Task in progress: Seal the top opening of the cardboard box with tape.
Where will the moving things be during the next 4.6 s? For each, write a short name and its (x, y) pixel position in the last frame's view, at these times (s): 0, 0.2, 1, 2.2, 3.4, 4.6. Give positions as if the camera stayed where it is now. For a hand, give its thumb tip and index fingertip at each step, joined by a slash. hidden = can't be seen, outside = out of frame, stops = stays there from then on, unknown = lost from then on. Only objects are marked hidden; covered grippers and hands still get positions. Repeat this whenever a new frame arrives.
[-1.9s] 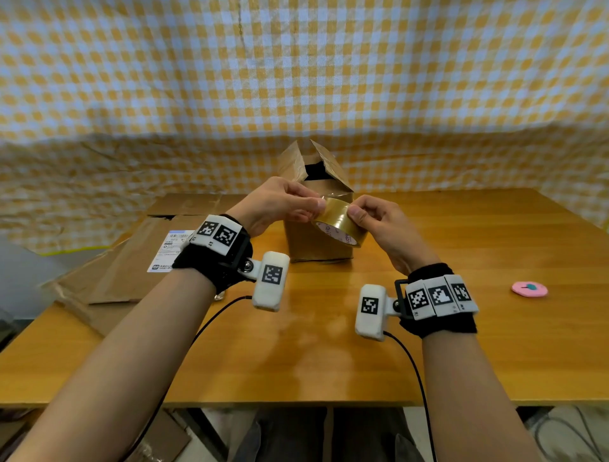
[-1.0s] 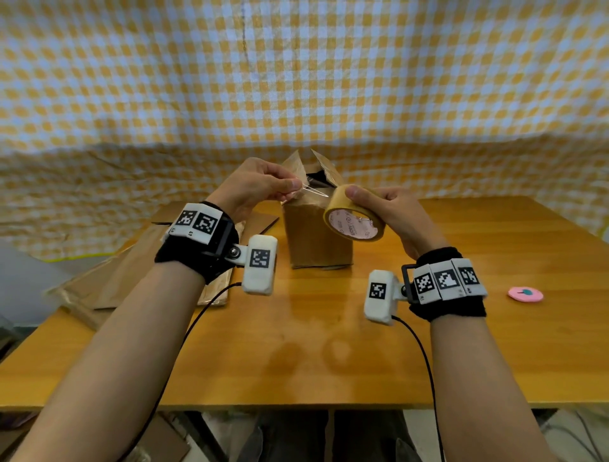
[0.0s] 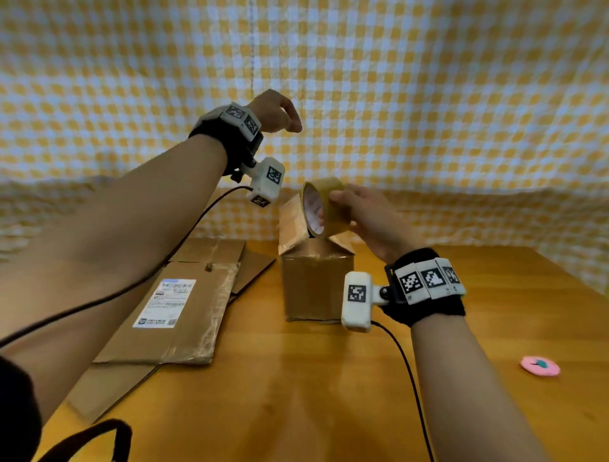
brown cardboard box: (315, 267) (315, 267) (315, 267) (303, 271) stops
roll of packing tape: (324, 208) (319, 221) (318, 215) (304, 229) (303, 220) (304, 221)
left hand: (301, 128)/(297, 126) (308, 148)/(305, 145) (310, 152)/(307, 150) (310, 187)/(307, 187) (312, 203)/(308, 203) (316, 208)/(318, 200)
right hand: (332, 195)/(329, 203) (322, 204)/(317, 210) (319, 205)/(305, 212) (299, 232)/(294, 238) (303, 240)/(296, 231) (304, 241)/(296, 231)

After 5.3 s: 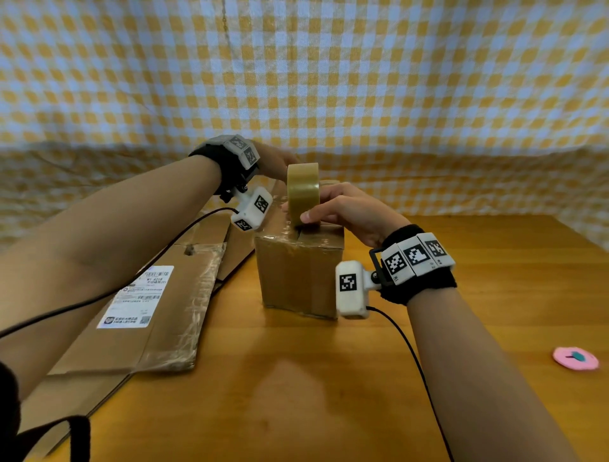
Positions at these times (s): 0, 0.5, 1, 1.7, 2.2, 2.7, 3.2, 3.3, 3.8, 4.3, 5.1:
brown cardboard box: (301, 255) (304, 254) (318, 250) (319, 251) (318, 236) (319, 236) (321, 238) (322, 240) (321, 241) (322, 239) (322, 251)
roll of packing tape: (304, 193) (312, 186) (320, 185) (321, 220) (309, 289) (321, 292) (316, 298) (318, 297) (321, 287) (318, 298) (318, 298)
left hand: (304, 189)/(306, 183) (301, 193)/(313, 196) (308, 185)/(307, 205) (308, 206)/(299, 204) (330, 194)/(317, 188) (332, 199)/(322, 187) (325, 205)/(320, 198) (322, 212)/(320, 203) (333, 242)/(331, 201) (330, 249)/(337, 210) (342, 291)/(336, 218)
right hand: (303, 219)/(291, 209) (311, 208)/(303, 197) (315, 190)/(310, 186) (312, 183)/(312, 201) (301, 256)/(313, 268) (312, 256)/(318, 271) (308, 276)/(316, 290) (308, 276)/(315, 289) (315, 264)/(314, 282) (319, 272)/(316, 293) (504, 306)/(495, 309)

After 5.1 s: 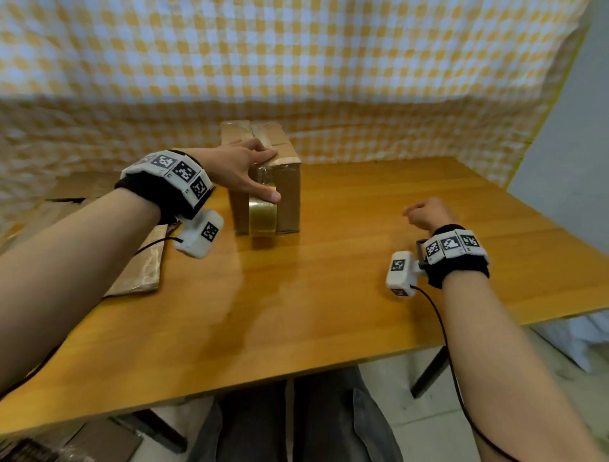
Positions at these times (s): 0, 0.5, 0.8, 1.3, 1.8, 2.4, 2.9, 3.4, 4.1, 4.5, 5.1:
roll of packing tape: (263, 215) (260, 213) (258, 211) (255, 208) (256, 210) (257, 208) (257, 208) (258, 207) (258, 207) (284, 215) (378, 225)
small pink cutter: hidden hidden (302, 167) (257, 160) (253, 169) (331, 216) (330, 231) stops
left hand: (279, 197)/(273, 152) (279, 197)/(273, 150) (269, 199)/(270, 152) (268, 199)/(278, 155) (272, 202)/(273, 149) (274, 200)/(271, 146) (272, 202)/(269, 145) (271, 176)/(273, 153) (267, 171)/(274, 153) (265, 168)/(273, 152) (267, 164)/(271, 152)
right hand: (409, 216)/(403, 220) (395, 231)/(395, 229) (307, 174)/(295, 172) (261, 168)/(262, 167) (263, 177)/(240, 153) (335, 221)/(336, 212) (317, 215)/(310, 215) (265, 212)/(269, 219) (264, 207)/(272, 214) (288, 216)/(294, 220) (374, 225)/(383, 226)

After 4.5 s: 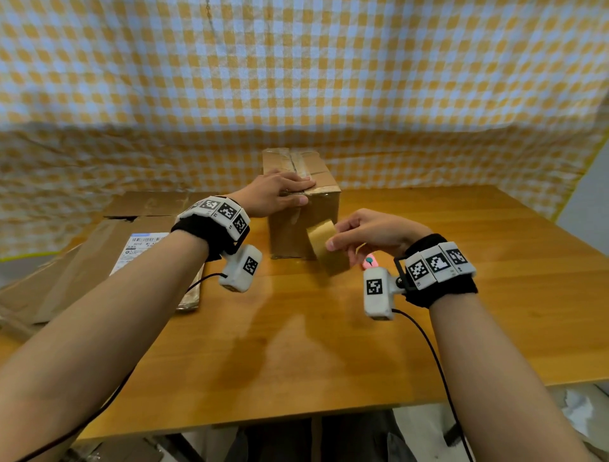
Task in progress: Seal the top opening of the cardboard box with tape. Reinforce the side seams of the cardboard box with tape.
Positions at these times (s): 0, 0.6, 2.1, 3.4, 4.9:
brown cardboard box: (302, 200) (302, 201) (300, 201) (287, 203) (321, 202)
roll of packing tape: (328, 248) (419, 258) (428, 254) (418, 263) (396, 252)
left hand: (305, 196)/(313, 180) (308, 193)/(311, 181) (301, 202)/(293, 182) (274, 259)/(251, 238) (318, 195)/(301, 166)
right hand: (327, 245)/(332, 249) (411, 256)/(422, 258) (305, 196)/(310, 193) (404, 248)/(410, 244) (386, 232)/(387, 228)

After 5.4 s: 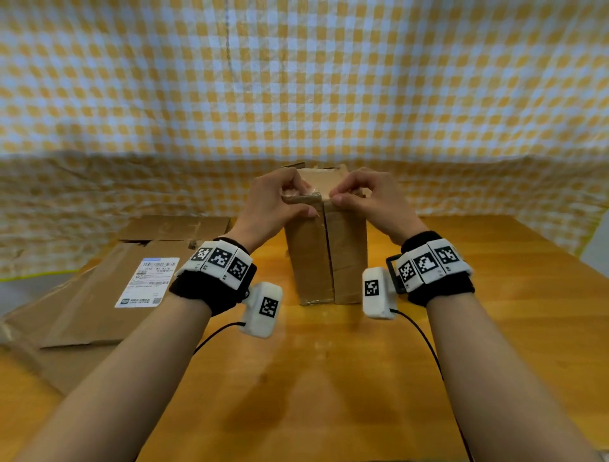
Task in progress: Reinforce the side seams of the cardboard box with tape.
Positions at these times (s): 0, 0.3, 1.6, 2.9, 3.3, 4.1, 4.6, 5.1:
brown cardboard box: (325, 234) (318, 233) (314, 235) (321, 240) (317, 249) stops
left hand: (316, 213)/(304, 197) (311, 201)/(304, 191) (308, 203)/(307, 195) (293, 176)/(285, 162) (308, 260)/(327, 222) (343, 270)/(328, 230) (340, 250)/(324, 236) (336, 249)/(325, 239)
right hand: (332, 197)/(333, 194) (327, 207)/(325, 192) (321, 209)/(324, 201) (336, 215)/(335, 192) (327, 222)/(323, 213) (335, 252)/(326, 225) (342, 242)/(330, 224) (341, 246)/(330, 228)

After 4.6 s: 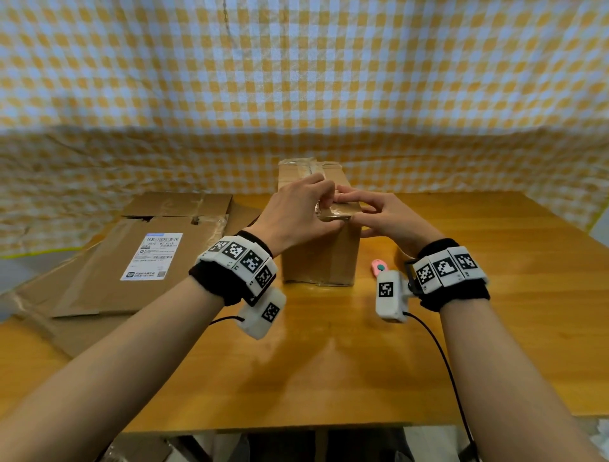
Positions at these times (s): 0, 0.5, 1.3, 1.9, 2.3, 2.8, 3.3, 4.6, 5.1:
roll of packing tape: hidden hidden (433, 250) (416, 257) (405, 256) (353, 311) (332, 326) (351, 306) (351, 306)
left hand: (343, 222)/(326, 209) (339, 221)/(328, 212) (330, 244)/(304, 210) (330, 237)/(306, 204) (342, 229)/(325, 200) (360, 335)/(337, 266) (350, 335)/(330, 275) (364, 324)/(344, 292) (363, 326)/(344, 299)
right hand: (345, 214)/(333, 197) (344, 218)/(333, 200) (335, 219)/(338, 204) (425, 269)/(414, 261) (412, 270)/(413, 262) (365, 336)/(377, 327) (345, 341)/(343, 336) (342, 305)/(362, 281) (343, 306)/(361, 283)

